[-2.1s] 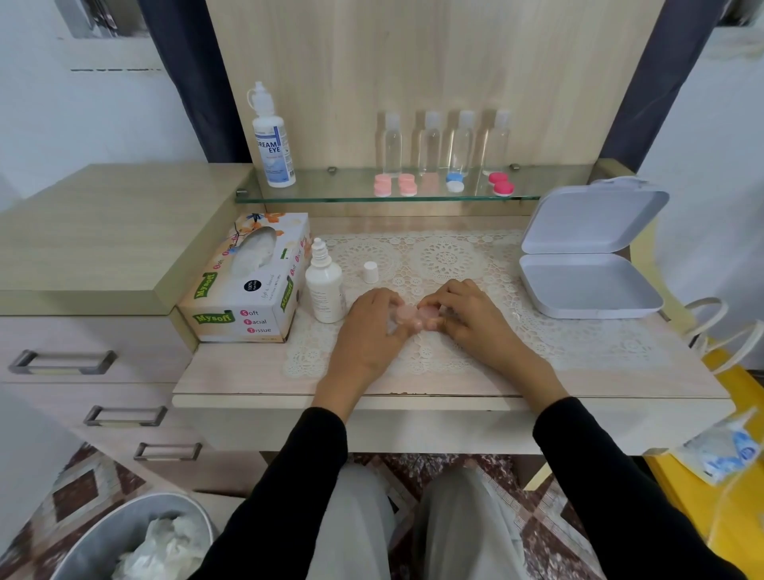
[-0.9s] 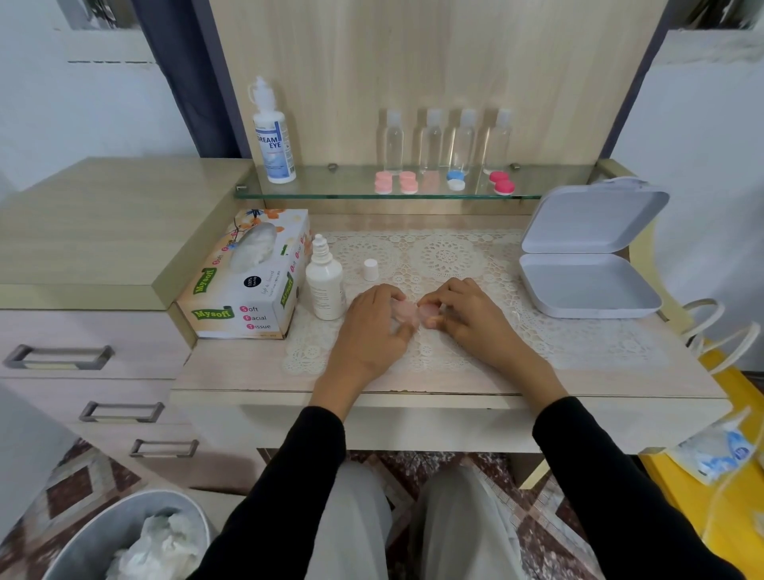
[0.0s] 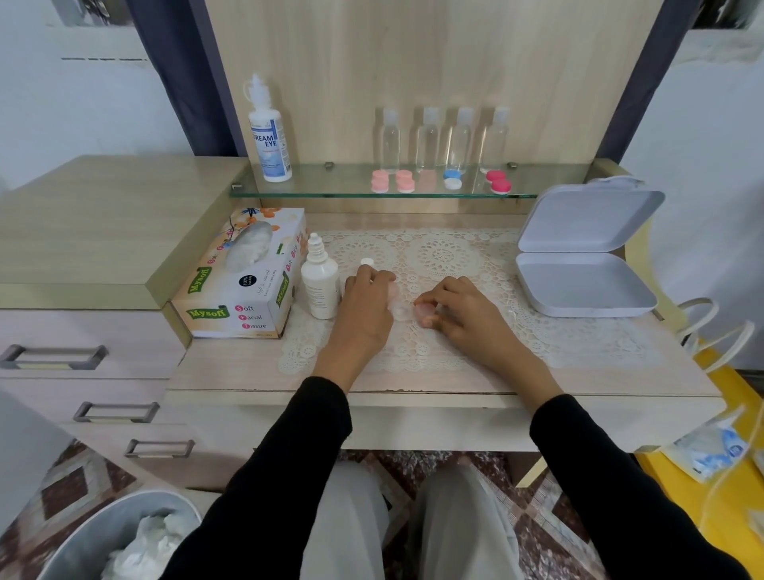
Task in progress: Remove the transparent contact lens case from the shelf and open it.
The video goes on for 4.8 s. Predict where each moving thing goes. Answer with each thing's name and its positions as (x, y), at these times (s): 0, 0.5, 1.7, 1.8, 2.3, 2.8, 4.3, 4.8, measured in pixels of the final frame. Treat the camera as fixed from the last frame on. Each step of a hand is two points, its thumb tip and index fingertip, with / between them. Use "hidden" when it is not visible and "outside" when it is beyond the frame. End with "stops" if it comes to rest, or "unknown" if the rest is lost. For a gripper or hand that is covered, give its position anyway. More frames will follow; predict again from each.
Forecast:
left hand: (371, 301)/(390, 268) (376, 297)/(389, 267) (411, 316)/(402, 300) stops
right hand: (425, 317)/(418, 304) (426, 318)/(416, 303) (412, 319)/(423, 308) (412, 319)/(424, 308) (408, 323)/(418, 299) (421, 319)/(417, 305) stops

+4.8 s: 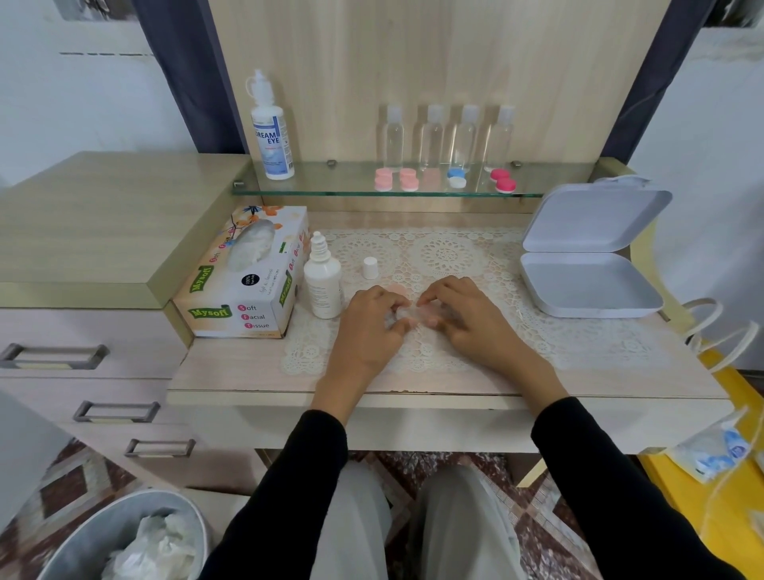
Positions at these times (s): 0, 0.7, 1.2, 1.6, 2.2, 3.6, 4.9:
transparent contact lens case base: (414, 316) (414, 316) (413, 316) (415, 314) (416, 313) (424, 308) (580, 283)
pale pink lens case cap: (429, 311) (428, 310) (428, 309) (432, 297) (423, 291) stops
left hand: (412, 318)/(406, 300) (413, 316)/(406, 299) (416, 317)/(406, 299) (412, 316)/(405, 299) (410, 316)/(405, 300) (414, 310)/(386, 277) (414, 310)/(385, 278)
right hand: (428, 319)/(421, 304) (417, 320)/(427, 303) (416, 320)/(425, 300) (435, 302)/(423, 291) (426, 291)/(412, 279) (427, 316)/(436, 304) (570, 291)/(582, 273)

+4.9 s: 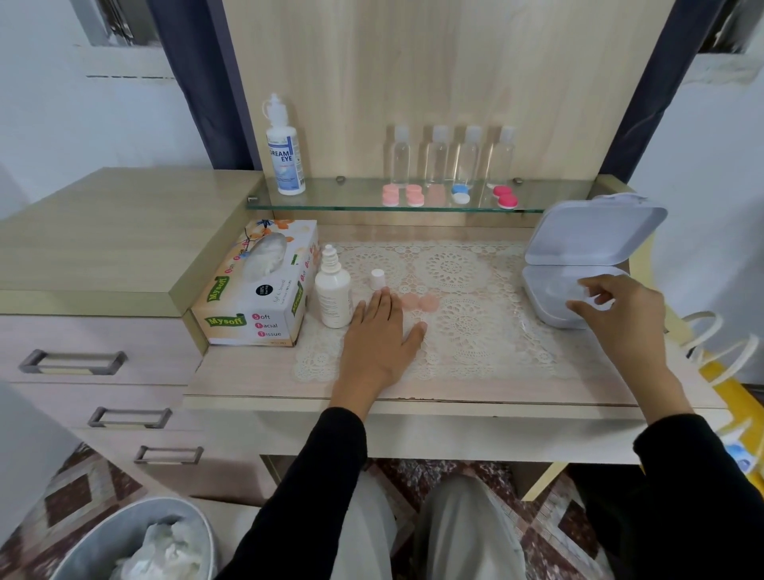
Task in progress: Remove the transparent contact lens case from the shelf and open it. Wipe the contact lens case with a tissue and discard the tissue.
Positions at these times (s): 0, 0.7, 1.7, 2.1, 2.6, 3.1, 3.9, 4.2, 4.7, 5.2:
transparent contact lens case base: (580, 295) (580, 291) (515, 279) (439, 317) (428, 323) stops
white tissue: (265, 257) (265, 257) (265, 257) (265, 257) (265, 257) (265, 257) (265, 257) (274, 247) (262, 247) (245, 196)
left hand: (420, 320)/(392, 289) (420, 320)/(392, 288) (420, 319)/(394, 288) (414, 325)/(403, 286) (417, 326)/(415, 310) (417, 327)/(412, 313) (256, 236)/(268, 230) (280, 261)/(272, 264) (248, 216)/(250, 218) (213, 145)/(218, 141)
right hand: (571, 302)/(582, 285) (585, 297)/(583, 283) (517, 288)/(533, 283) (445, 318)/(447, 305) (433, 335)/(437, 311) stops

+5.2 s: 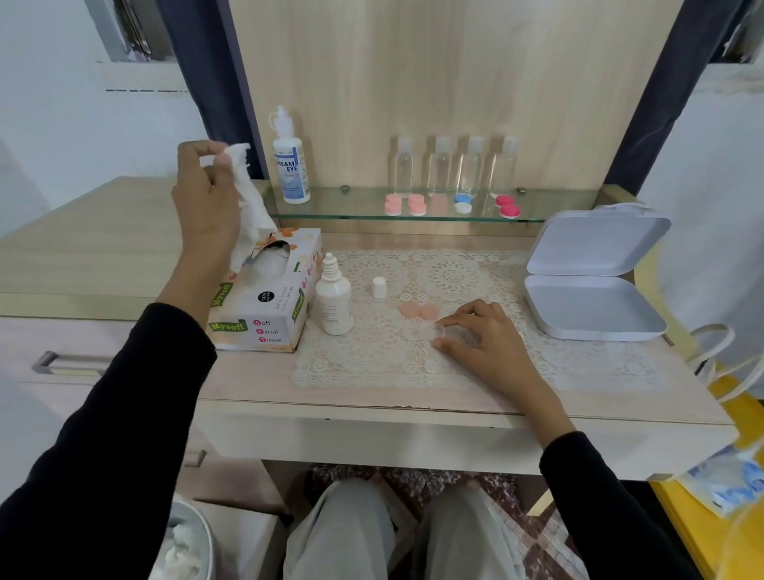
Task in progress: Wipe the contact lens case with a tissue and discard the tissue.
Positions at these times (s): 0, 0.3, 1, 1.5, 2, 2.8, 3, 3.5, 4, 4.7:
white tissue: (247, 206) (348, 241) (423, 328) (422, 319) (419, 318) (407, 305) (414, 309) (411, 324) (407, 331) (407, 312)
left hand: (219, 156)/(224, 153) (340, 198)/(358, 183) (396, 323)/(417, 327) (419, 337)/(415, 326) (415, 330)/(409, 322) (400, 311)/(401, 291) (397, 318)/(410, 306) (410, 338)/(410, 312) (415, 333)/(416, 340) (414, 309)/(411, 307)

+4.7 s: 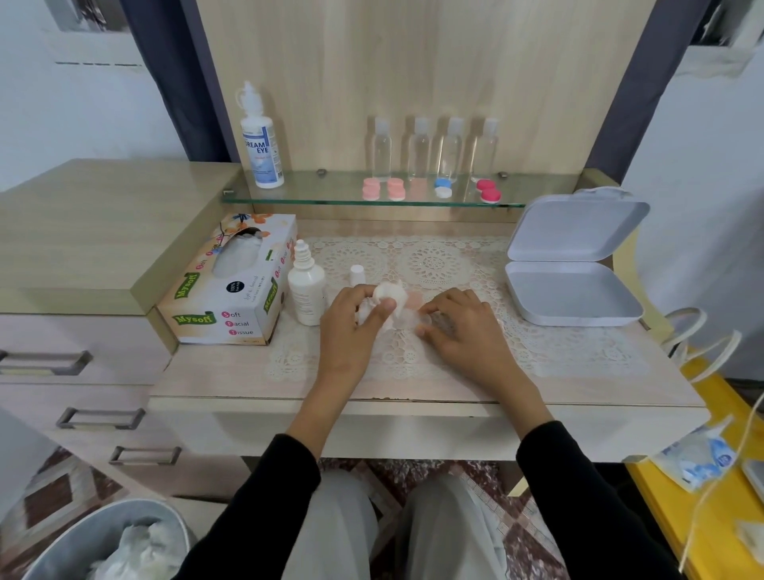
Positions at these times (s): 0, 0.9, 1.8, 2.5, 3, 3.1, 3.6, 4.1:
white tissue: (384, 301) (460, 306) (439, 328) (429, 334) (427, 325) (429, 324) (435, 320) (437, 317)
left hand: (392, 298)/(389, 296) (396, 309)/(398, 295) (406, 321)/(402, 306) (405, 322)/(401, 307) stops
right hand: (417, 327)/(420, 314) (462, 295)/(470, 301) (432, 310)/(426, 305) (430, 326)/(424, 326) (427, 328)/(424, 317) (428, 327)/(425, 317) (428, 329)/(441, 319) (425, 305)/(419, 301)

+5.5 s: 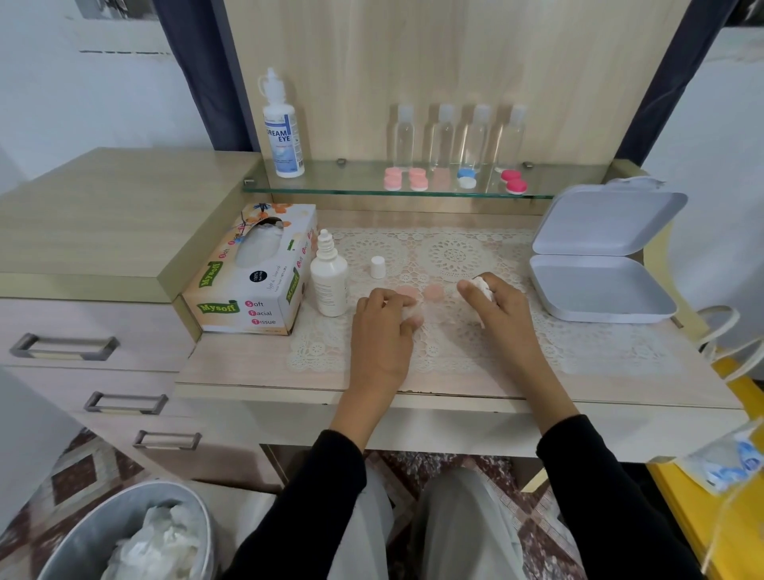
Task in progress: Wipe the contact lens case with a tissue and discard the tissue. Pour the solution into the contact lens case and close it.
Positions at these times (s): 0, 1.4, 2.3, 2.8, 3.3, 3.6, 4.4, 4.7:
transparent contact lens case base: (423, 311) (260, 340) (63, 512) (61, 517) (141, 392) (269, 333) (423, 314) (422, 312)
white tissue: (480, 291) (298, 347) (81, 538) (98, 575) hidden hidden hidden hidden
left hand: (416, 314)/(413, 297) (242, 336)/(254, 328) (31, 516)/(50, 501) (28, 527)/(48, 510) (121, 405)/(140, 389) (249, 340)/(265, 328) (412, 322)/(410, 297) (407, 321)/(409, 300)
right hand: (460, 283)/(479, 307) (297, 331)/(297, 323) (71, 523)/(71, 513) (79, 518)/(77, 506) (141, 387)/(140, 381) (279, 330)/(279, 322) (432, 323)/(435, 298) (431, 318)/(436, 296)

